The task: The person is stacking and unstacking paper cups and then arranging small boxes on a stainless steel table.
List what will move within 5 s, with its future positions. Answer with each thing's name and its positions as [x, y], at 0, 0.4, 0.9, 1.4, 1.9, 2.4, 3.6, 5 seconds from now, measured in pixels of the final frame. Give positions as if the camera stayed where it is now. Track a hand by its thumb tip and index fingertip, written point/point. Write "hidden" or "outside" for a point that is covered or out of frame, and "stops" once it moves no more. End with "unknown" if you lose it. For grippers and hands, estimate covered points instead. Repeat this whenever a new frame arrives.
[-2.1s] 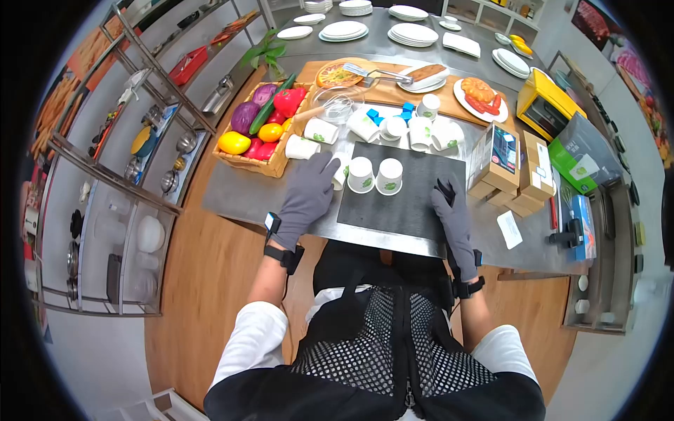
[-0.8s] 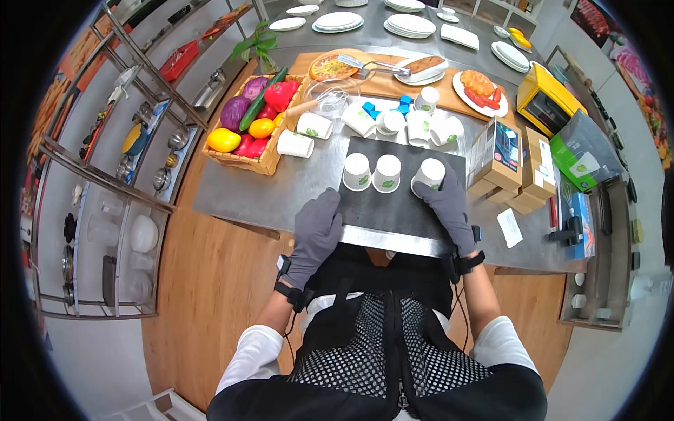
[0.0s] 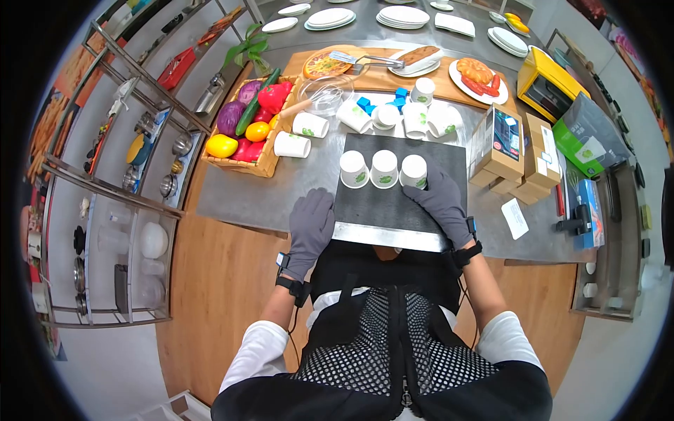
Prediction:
white paper cup with green logo: [292, 146] [292, 146] [303, 152] [303, 162] [302, 164] [427, 215] [444, 174] [447, 172]
left hand: [330, 211]/[331, 201] [311, 176]/[302, 153] [297, 144]/[299, 137] [303, 171]/[306, 140] [303, 172]/[298, 142] [430, 224]/[424, 187] [354, 189]/[341, 167] [387, 124]/[406, 106]
right hand: [406, 188]/[420, 156] [424, 197]/[438, 168] [425, 197]/[437, 173] [424, 196]/[437, 173] [433, 200]/[449, 174] [398, 231]/[429, 175] [429, 180]/[460, 158] [449, 207]/[469, 188]

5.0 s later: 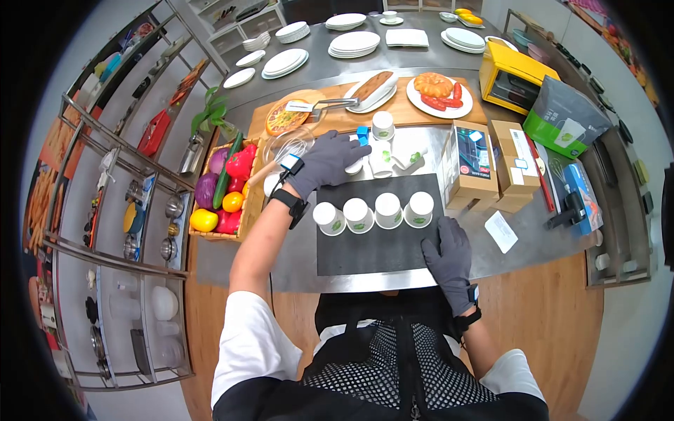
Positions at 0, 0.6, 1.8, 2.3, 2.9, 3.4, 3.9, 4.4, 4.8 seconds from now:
white paper cup with green logo: [355, 161] [341, 156] [337, 202] stops
white paper cup with green logo: [273, 185] [273, 185] [273, 185] [273, 185] [288, 186] [286, 190] [358, 262] [387, 197] [373, 198]
left hand: [351, 173]/[365, 149] [346, 169]/[341, 128] [290, 226]/[280, 207] [281, 212]/[263, 196] [290, 198]/[261, 188] [287, 205]/[288, 205] [351, 281]/[355, 274] [318, 254]/[316, 252] [313, 251]/[310, 247]
right hand: [428, 241]/[445, 217] [437, 255]/[459, 231] [328, 219]/[346, 169] [399, 246]/[410, 219] [436, 261]/[440, 245] [441, 265]/[445, 249] [354, 291]/[364, 226] [375, 207]/[399, 153] [362, 211]/[377, 159]

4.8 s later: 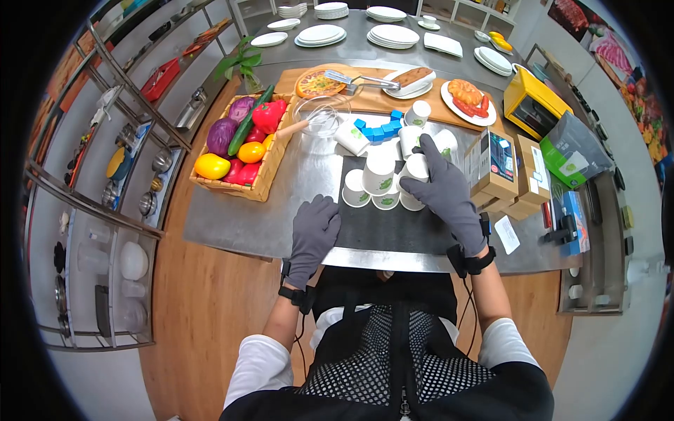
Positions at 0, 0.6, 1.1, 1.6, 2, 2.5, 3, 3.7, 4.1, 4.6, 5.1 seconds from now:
white paper cup with green logo: [352, 139] [352, 139] [355, 143] [355, 118] [433, 230] [466, 207] [448, 178] stops
white paper cup with green logo: [445, 144] [445, 144] [445, 144] [445, 144] [445, 144] [445, 144] [445, 144] [445, 144] [432, 145] [450, 99] [399, 146]
left hand: [338, 217]/[336, 213] [312, 179]/[312, 168] [356, 135]/[363, 124] [357, 125]/[358, 96] [427, 234]/[445, 191] [390, 250]/[387, 221] [329, 219]/[320, 201] stops
right hand: [404, 183]/[425, 139] [452, 235]/[454, 223] [443, 239]/[446, 230] [444, 240]/[448, 231] [436, 272]/[462, 220] [460, 216]/[486, 170] [440, 184]/[449, 142] [449, 138]/[445, 117] [439, 161]/[431, 148] [437, 112]/[448, 92] [392, 155]/[390, 123]

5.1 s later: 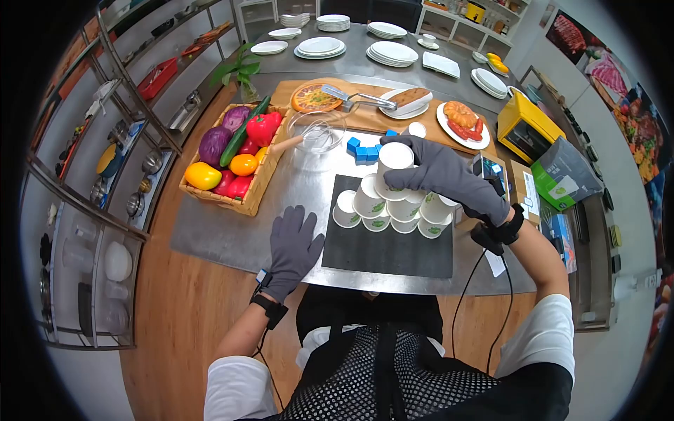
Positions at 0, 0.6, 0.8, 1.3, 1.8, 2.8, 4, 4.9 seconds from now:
white paper cup with green logo: [406, 162] [406, 162] [406, 162] [406, 159] [407, 155] [435, 178] [435, 185] [435, 185]
white paper cup with green logo: [415, 132] [415, 132] [415, 132] [415, 132] [415, 132] [415, 132] [410, 129] [430, 159]
right hand: [388, 180]/[387, 147] [423, 158]/[422, 144] [419, 174]/[410, 151] [402, 174]/[395, 150] [411, 178]/[395, 159] [433, 187]/[427, 152] [414, 135]/[410, 117] [441, 168]/[418, 113]

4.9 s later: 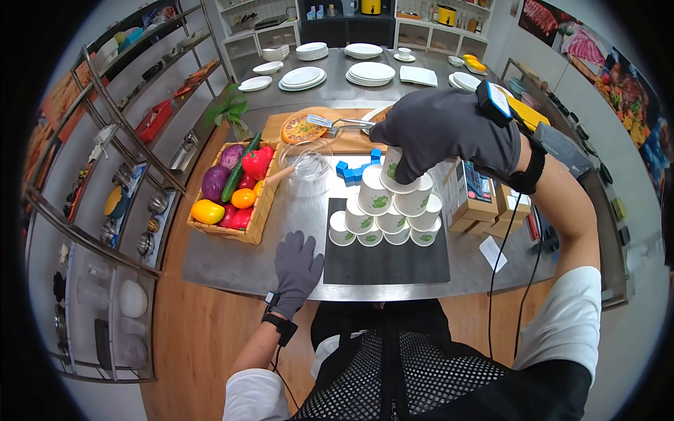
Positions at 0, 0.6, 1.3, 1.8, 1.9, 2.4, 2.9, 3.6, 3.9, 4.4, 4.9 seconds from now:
white paper cup with green logo: [341, 228] [341, 228] [341, 228] [341, 228] [341, 227] [307, 228] [289, 226] [276, 232] stops
white paper cup with green logo: [370, 237] [370, 237] [370, 237] [370, 237] [370, 237] [370, 237] [370, 237] [370, 237] [372, 224] [354, 224] [308, 238]
white paper cup with green logo: [399, 171] [306, 217] stops
left hand: [320, 258]/[312, 241] [315, 258]/[309, 242] [314, 249]/[310, 232] [347, 241]/[320, 195] [352, 238]/[329, 192] [316, 226]/[283, 206] [302, 227]/[274, 213] [358, 248]/[353, 221] [382, 237]/[368, 199] [369, 230]/[346, 199] [319, 241]/[301, 222]
right hand: [408, 177]/[382, 131] [466, 256]/[470, 234] [499, 232]/[481, 225] [443, 248]/[441, 261] [443, 249]/[441, 259] stops

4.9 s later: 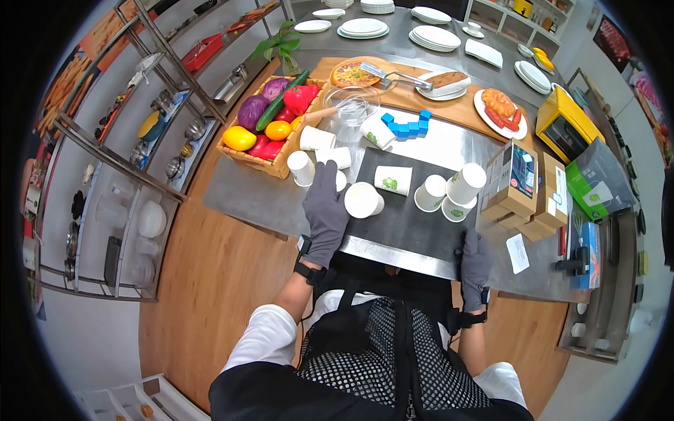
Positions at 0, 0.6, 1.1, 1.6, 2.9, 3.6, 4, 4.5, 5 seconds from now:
white paper cup with green logo: [430, 194] [430, 194] [430, 194] [437, 189] [399, 172] [399, 172] [399, 172] [396, 170] [393, 165]
white paper cup with green logo: [456, 209] [456, 209] [456, 209] [456, 209] [460, 204] [464, 165] [479, 143] stops
white paper cup with green logo: [363, 200] [374, 188] [353, 159] stops
left hand: [346, 187]/[332, 164] [402, 222]/[407, 205] [407, 219]/[400, 190] [444, 202]/[436, 162] [446, 206]/[447, 191] [393, 232]/[399, 219] stops
right hand: [469, 233]/[466, 237] [470, 232]/[466, 234] [466, 234]/[466, 234] [471, 232]/[465, 236] [469, 231]/[465, 235] [451, 183]/[453, 182] [442, 187]/[447, 177] [392, 179]/[402, 148] [383, 171]/[394, 149]

